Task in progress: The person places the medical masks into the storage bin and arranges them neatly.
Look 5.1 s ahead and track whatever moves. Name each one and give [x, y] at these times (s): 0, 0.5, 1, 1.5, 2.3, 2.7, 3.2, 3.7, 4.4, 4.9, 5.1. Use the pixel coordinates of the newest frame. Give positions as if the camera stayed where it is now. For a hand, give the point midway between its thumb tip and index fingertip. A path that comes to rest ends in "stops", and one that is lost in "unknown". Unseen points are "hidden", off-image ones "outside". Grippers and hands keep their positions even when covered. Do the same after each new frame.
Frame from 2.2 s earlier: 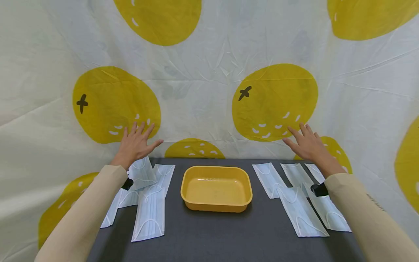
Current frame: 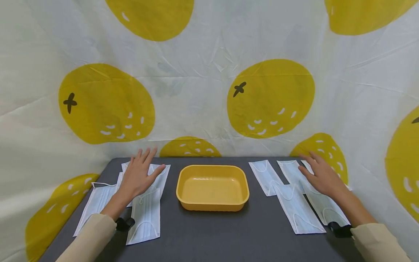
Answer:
light blue medical mask: hidden [319, 169] [319, 169] [323, 172] [322, 172] [321, 170] [322, 158] [314, 149] [287, 139] [267, 140] [258, 140]

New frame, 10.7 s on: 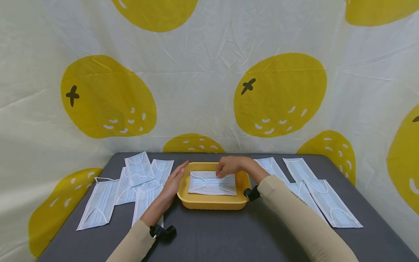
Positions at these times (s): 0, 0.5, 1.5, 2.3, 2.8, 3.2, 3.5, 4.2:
right hand: [221, 178] [220, 175] [221, 170] [269, 166] [303, 169] [318, 173] [325, 178] [336, 187]

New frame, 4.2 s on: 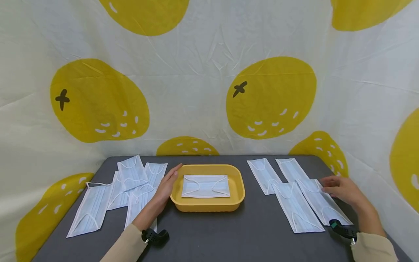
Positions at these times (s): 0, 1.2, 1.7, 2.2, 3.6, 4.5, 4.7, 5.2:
light blue medical mask: [323, 202] hidden hidden [321, 200] [322, 193] [318, 190] [319, 188] [317, 178]

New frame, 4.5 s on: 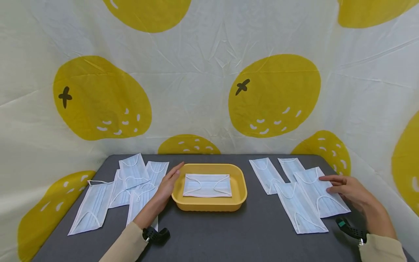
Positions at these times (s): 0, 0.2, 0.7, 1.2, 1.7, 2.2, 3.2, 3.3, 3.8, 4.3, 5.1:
light blue medical mask: [321, 192] [323, 190] [321, 180] [315, 176] [309, 174] [307, 173] [294, 171] [292, 171] [281, 168] [270, 166] [257, 163]
right hand: [327, 185] [329, 184] [328, 172] [323, 168] [317, 167] [314, 165] [301, 164] [299, 163] [289, 160] [276, 158] [263, 157]

